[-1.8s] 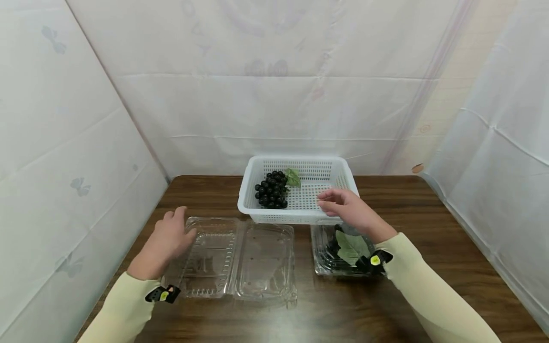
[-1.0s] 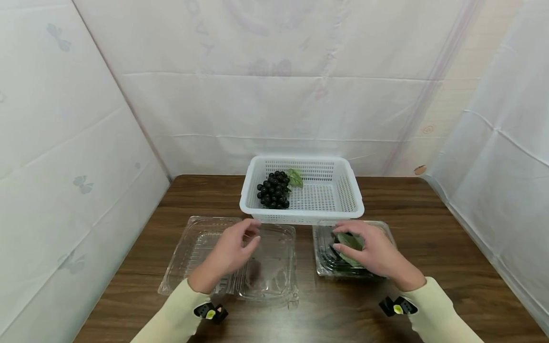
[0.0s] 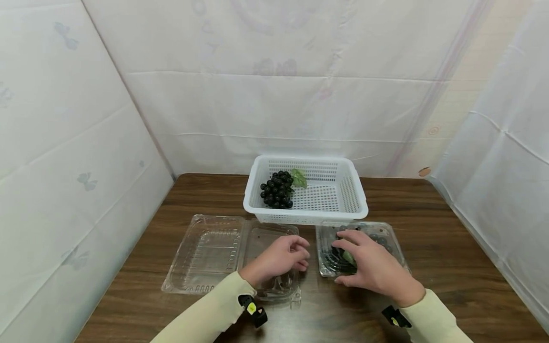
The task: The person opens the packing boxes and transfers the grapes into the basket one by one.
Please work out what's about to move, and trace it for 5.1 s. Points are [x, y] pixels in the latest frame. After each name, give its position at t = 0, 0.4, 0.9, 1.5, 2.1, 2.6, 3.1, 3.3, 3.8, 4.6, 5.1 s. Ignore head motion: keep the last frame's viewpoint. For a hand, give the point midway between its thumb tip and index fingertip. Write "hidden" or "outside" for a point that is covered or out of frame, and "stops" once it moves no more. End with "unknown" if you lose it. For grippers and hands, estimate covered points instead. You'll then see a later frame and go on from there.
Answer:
left hand: [302, 251] [309, 248] [312, 251] [314, 251] [314, 251] [314, 252] [315, 253] [314, 253] [314, 251] stops
right hand: [328, 263] [327, 262] [326, 262] [327, 261] [327, 258] [326, 256] [326, 256] [326, 256] [322, 254] [323, 252] [332, 259]

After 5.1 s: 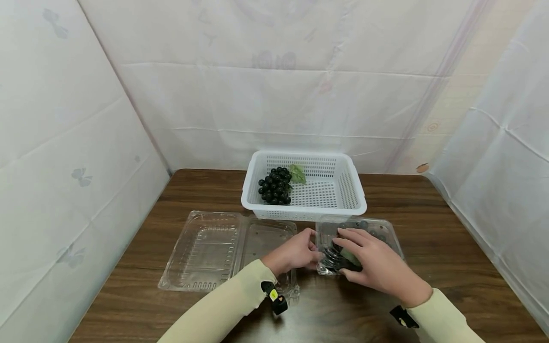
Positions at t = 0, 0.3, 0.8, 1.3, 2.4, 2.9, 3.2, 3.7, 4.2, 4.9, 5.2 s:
clear plastic clamshell box: [359, 248] [358, 246] [357, 249] [356, 249] [356, 250] [355, 249] [354, 250] [356, 253] [357, 258] [368, 258] [373, 257]
large bunch of dark grapes with leaf: [358, 250] [358, 250] [358, 250] [358, 250] [358, 250] [358, 250] [358, 250] [356, 261] [359, 269] [365, 268] [369, 271]
right hand: [331, 256] [342, 258] [359, 257] [373, 259] [370, 260] [371, 256] [372, 255] [376, 254] [379, 248] [396, 235] [405, 233]

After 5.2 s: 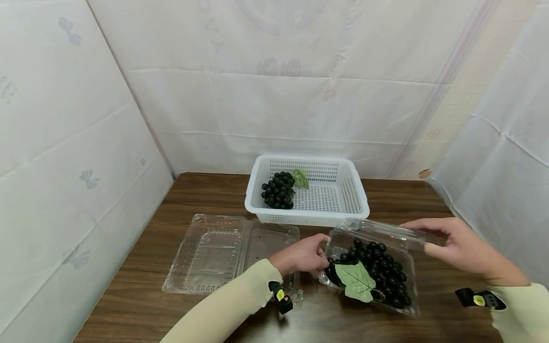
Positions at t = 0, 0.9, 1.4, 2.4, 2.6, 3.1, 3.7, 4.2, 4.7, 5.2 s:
clear plastic clamshell box: [376, 261] [394, 264] [400, 263] [390, 270] [390, 270] [391, 270] [387, 271] [378, 271] [373, 270] [373, 270]
large bunch of dark grapes with leaf: [373, 273] [384, 284] [375, 281] [362, 278] [362, 277] [363, 277] [358, 276] [348, 274] [342, 271] [342, 270]
left hand: [324, 253] [340, 248] [334, 239] [319, 235] [317, 238] [315, 260] [319, 261] [311, 258] [306, 257] [304, 251]
right hand: [408, 237] [444, 225] [457, 232] [447, 268] [447, 267] [448, 265] [440, 274] [429, 285] [423, 286] [423, 279]

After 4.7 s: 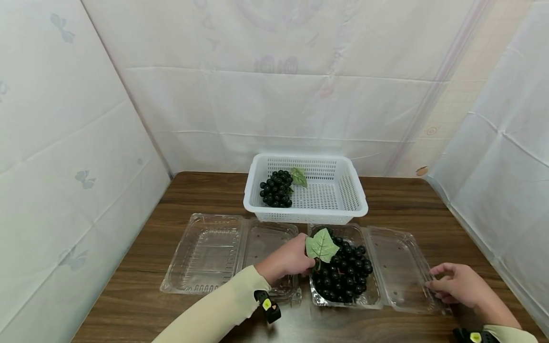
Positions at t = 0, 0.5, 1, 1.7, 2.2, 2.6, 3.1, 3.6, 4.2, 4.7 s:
right hand: [422, 282] [422, 276] [384, 245] [338, 244] [329, 250] [328, 250] [326, 252] [323, 255] [323, 256] [321, 251]

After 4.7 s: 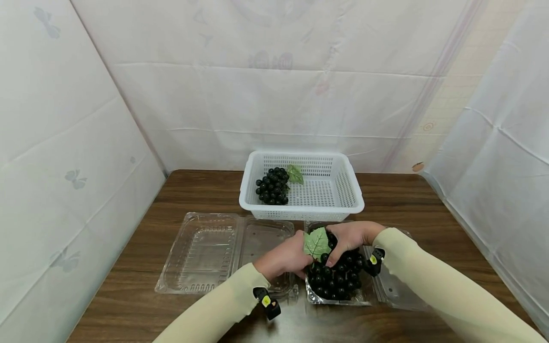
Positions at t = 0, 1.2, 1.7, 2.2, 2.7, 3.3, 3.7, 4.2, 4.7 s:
large bunch of dark grapes with leaf: [335, 265] [336, 265] [336, 264] [338, 261] [341, 255] [343, 243] [346, 232] [347, 218] [345, 200]
right hand: [317, 248] [320, 254] [321, 251] [324, 242] [326, 237] [337, 222] [342, 210] [342, 199] [347, 183]

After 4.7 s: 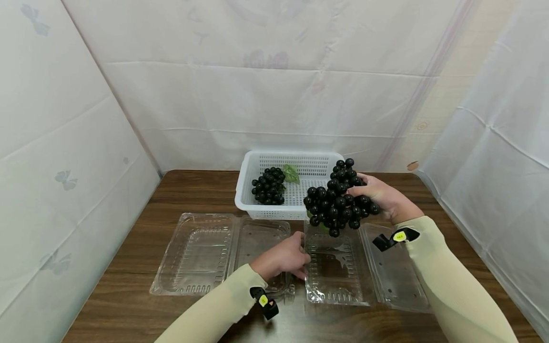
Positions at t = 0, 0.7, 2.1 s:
large bunch of dark grapes with leaf: [341, 199] [335, 177] [312, 174]
right hand: [343, 183] [340, 162] [313, 166]

